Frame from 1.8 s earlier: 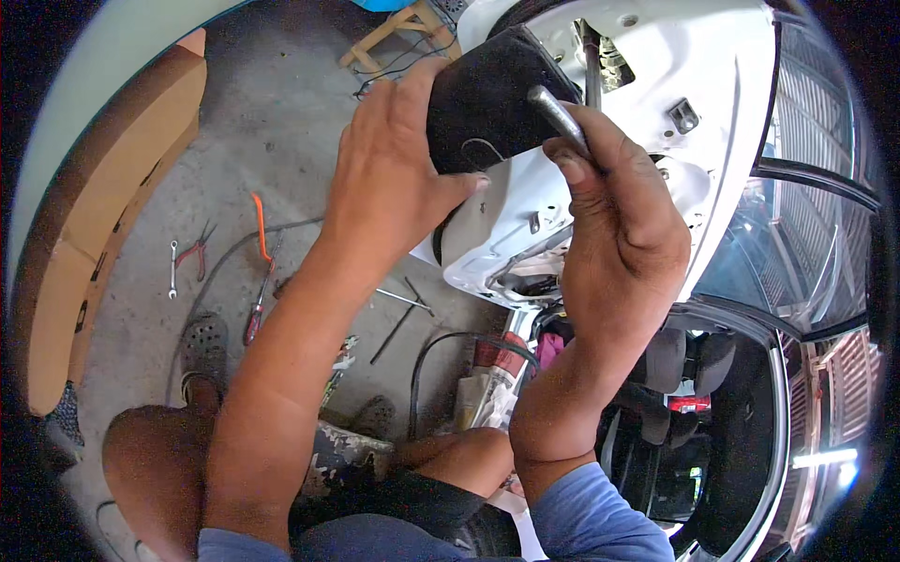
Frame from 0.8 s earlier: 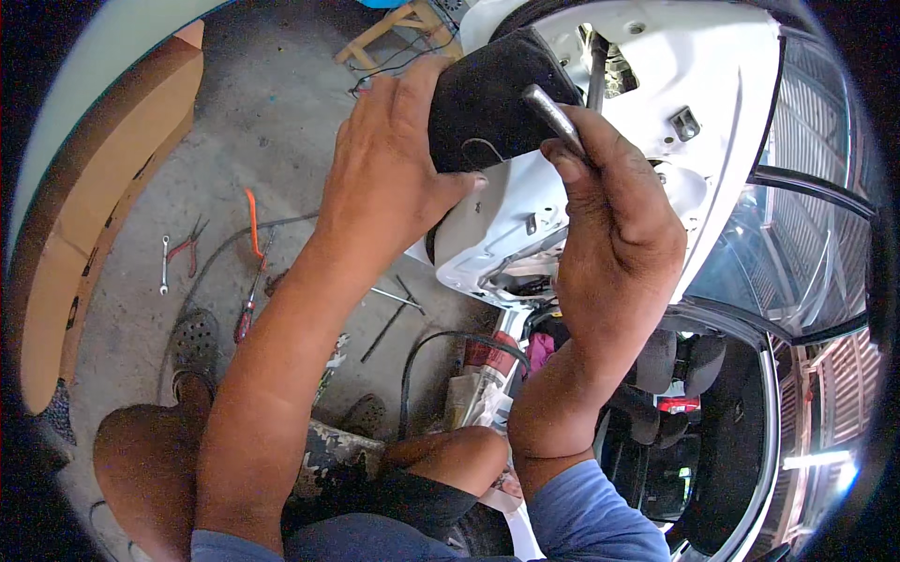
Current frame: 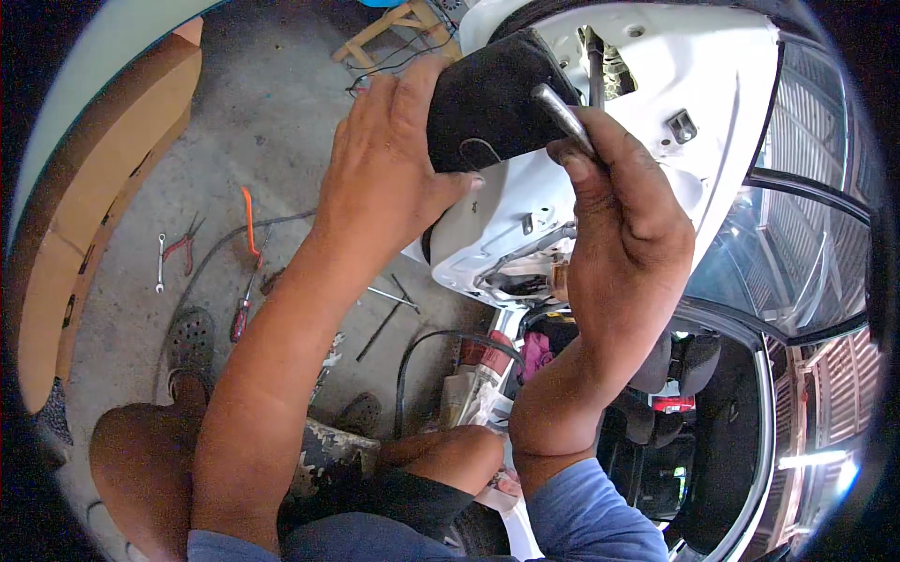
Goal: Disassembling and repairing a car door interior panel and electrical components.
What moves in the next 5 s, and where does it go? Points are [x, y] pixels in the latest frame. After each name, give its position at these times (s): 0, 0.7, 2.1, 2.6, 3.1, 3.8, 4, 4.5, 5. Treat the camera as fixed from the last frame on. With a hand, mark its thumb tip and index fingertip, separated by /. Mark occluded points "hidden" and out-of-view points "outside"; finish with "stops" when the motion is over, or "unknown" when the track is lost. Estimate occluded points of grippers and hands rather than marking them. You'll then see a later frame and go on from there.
phone in black flip case: [495, 103] [462, 113] [403, 52] [369, 38] [375, 52] [368, 61] [367, 60] [365, 67] [357, 57]
metal T-handle socket wrench: [589, 124] [596, 94] [546, 90] [559, 89] [567, 96] [549, 91] [552, 90] [553, 76] [546, 75]
left hand: [451, 171]/[441, 70] [440, 177]/[417, 78] [400, 178]/outside [392, 164]/outside [393, 175]/outside [392, 185]/outside [389, 185]/outside [392, 193]/[277, 7] [388, 185]/[257, 5]
right hand: [566, 158]/[567, 114] [568, 114]/[570, 88] [535, 102]/[555, 70] [519, 110]/[557, 92] [548, 114]/[564, 98] [559, 105]/[556, 88] [537, 112]/[575, 90] [522, 105]/[543, 73] [525, 104]/[533, 74]

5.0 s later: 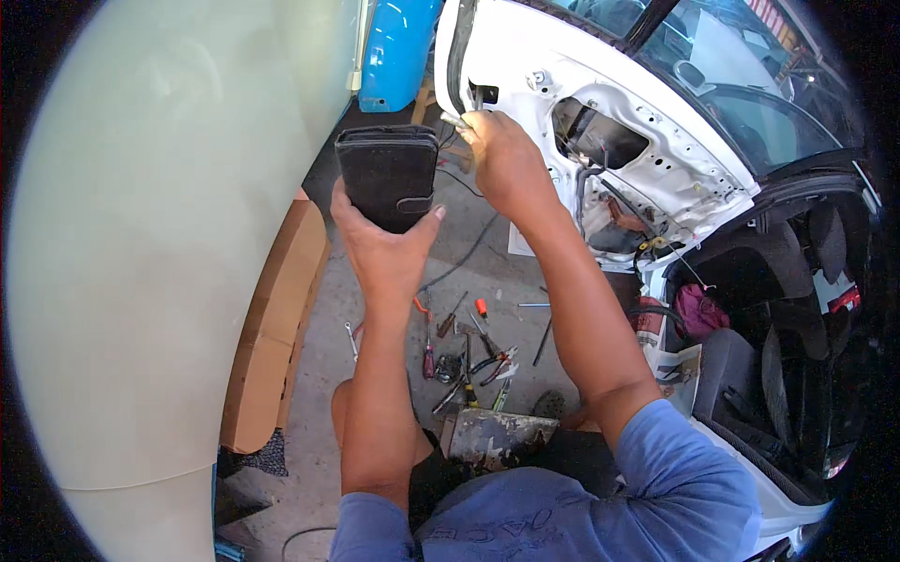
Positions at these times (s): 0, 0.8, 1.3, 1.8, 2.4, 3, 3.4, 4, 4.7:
metal T-handle socket wrench: [471, 119] [479, 118] [481, 120] [478, 124] [475, 118] [481, 124] [477, 124] [491, 124] [485, 127]

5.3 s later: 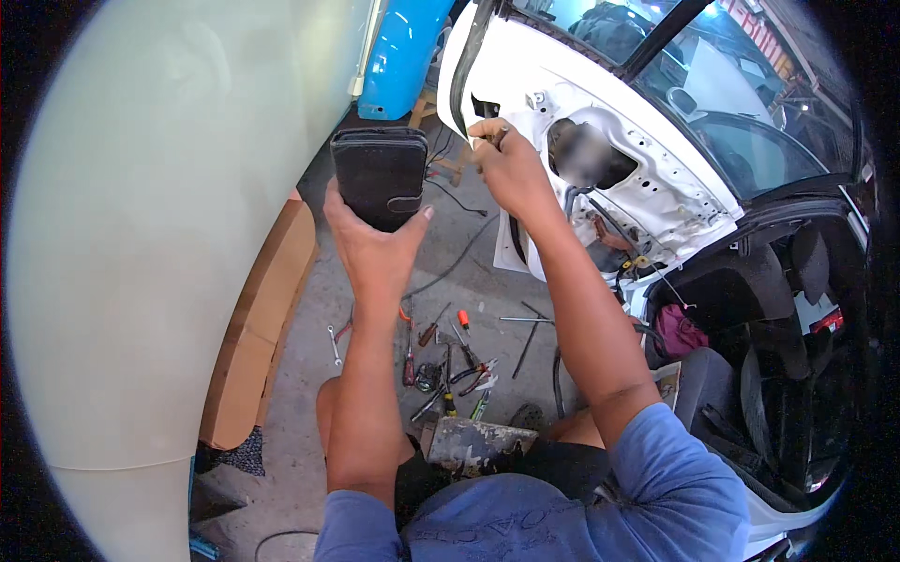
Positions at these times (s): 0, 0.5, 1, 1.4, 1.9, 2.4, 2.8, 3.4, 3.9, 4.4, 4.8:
right hand: [483, 147]/[476, 140] [492, 141]/[490, 127] [480, 152]/[490, 141] [484, 149]/[492, 146] [495, 141]/[471, 139] [485, 145]/[483, 135] [480, 149]/[489, 142] [487, 144]/[491, 137] [469, 143]/[468, 146] [487, 130]/[484, 117] [497, 134]/[493, 116]

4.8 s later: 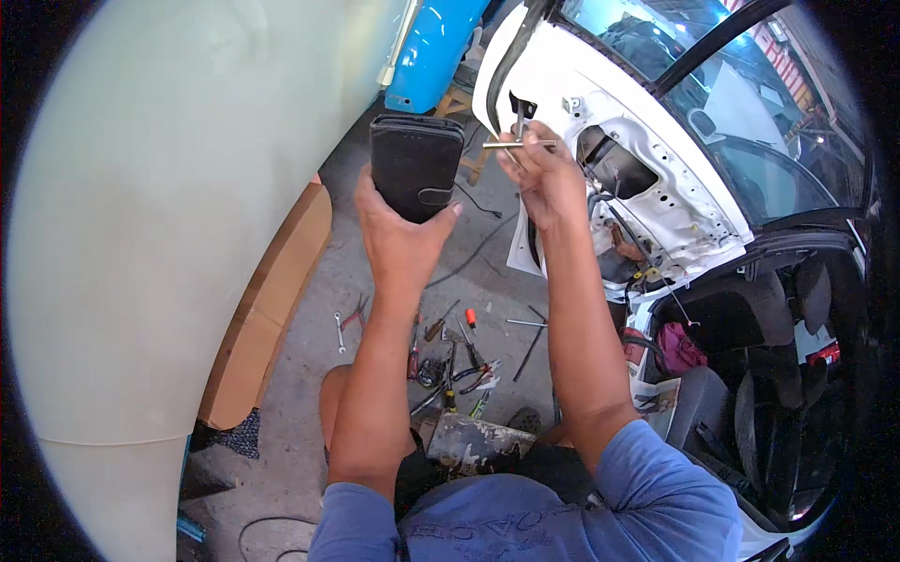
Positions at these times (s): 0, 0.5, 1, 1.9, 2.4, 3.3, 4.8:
left hand: [445, 210]/[373, 164] [448, 215]/[374, 170] [447, 211]/[375, 167] [451, 213]/[380, 166] [448, 217]/[372, 170] [455, 221]/[380, 173] [459, 221]/[392, 173]
right hand: [531, 134]/[527, 117] [509, 146]/[512, 137] [517, 127]/[520, 122] [508, 148]/[522, 144] [510, 127]/[514, 120] [527, 138]/[526, 114] [522, 127]/[532, 106]

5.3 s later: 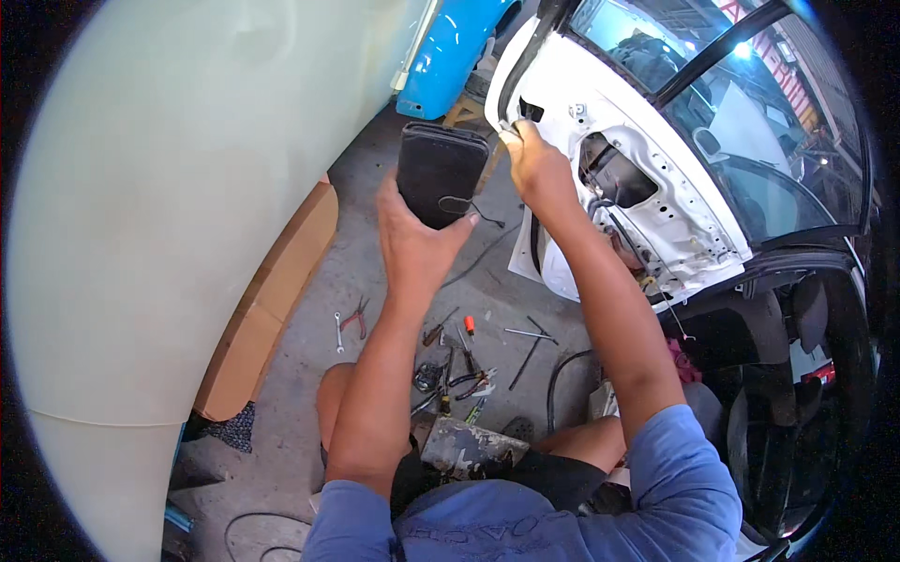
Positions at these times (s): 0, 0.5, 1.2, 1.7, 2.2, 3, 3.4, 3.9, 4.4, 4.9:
right hand: [507, 147]/[514, 141] [513, 137]/[518, 130] [522, 140]/[525, 127] [520, 139]/[523, 132] [519, 147]/[523, 133] [512, 136]/[515, 133] [525, 134]/[521, 131] [514, 147]/[520, 140] [527, 134]/[529, 124] [522, 146]/[526, 137]

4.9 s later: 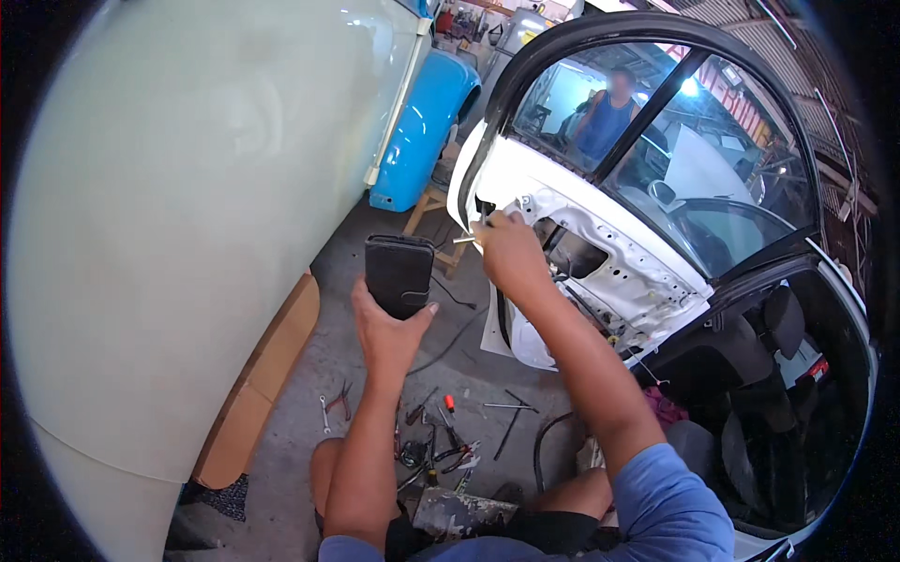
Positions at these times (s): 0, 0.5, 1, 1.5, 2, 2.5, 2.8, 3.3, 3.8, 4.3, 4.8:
metal T-handle socket wrench: [481, 232] [473, 221] [485, 228] [481, 234] [480, 233] [476, 230] [475, 224] [481, 229] [470, 224] [467, 218] [477, 231]
right hand: [481, 237]/[484, 228] [471, 234]/[474, 230] [475, 230]/[472, 225] [477, 223]/[469, 217] [483, 217]/[471, 213] [473, 238]/[481, 241] [470, 239]/[477, 240] [483, 225]/[479, 230] [463, 231]/[472, 233] [455, 218]/[456, 231] [489, 203]/[472, 204]

